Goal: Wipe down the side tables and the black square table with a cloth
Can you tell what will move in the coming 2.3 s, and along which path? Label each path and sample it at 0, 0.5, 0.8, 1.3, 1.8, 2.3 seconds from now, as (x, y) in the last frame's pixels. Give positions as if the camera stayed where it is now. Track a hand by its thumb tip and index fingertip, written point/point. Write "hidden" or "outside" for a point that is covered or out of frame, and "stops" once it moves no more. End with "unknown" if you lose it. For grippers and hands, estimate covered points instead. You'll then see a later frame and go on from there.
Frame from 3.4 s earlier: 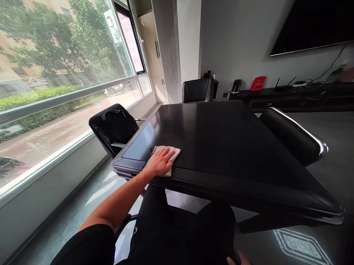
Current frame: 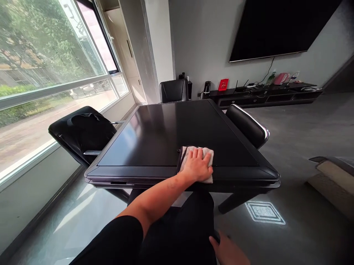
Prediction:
light gray cloth with dark trim: (197, 163) (180, 163) (152, 165) (172, 164) (246, 168) (246, 161)
left hand: (211, 167)/(208, 153) (188, 168)/(191, 155) (160, 169)/(162, 156) (183, 169)/(183, 156) (266, 180)/(268, 164) (262, 166)/(260, 154)
right hand: (216, 235)/(210, 232) (217, 237)/(216, 232) (217, 237)/(217, 232) stops

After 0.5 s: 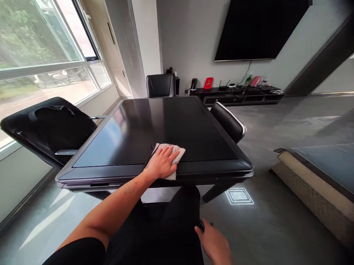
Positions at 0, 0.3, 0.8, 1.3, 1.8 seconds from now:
light gray cloth with dark trim: (167, 160) (138, 163) (159, 161) (227, 160) (227, 155)
left hand: (175, 164)/(178, 151) (147, 167)/(149, 153) (170, 165)/(171, 152) (243, 170)/(245, 156) (240, 158)/(239, 147)

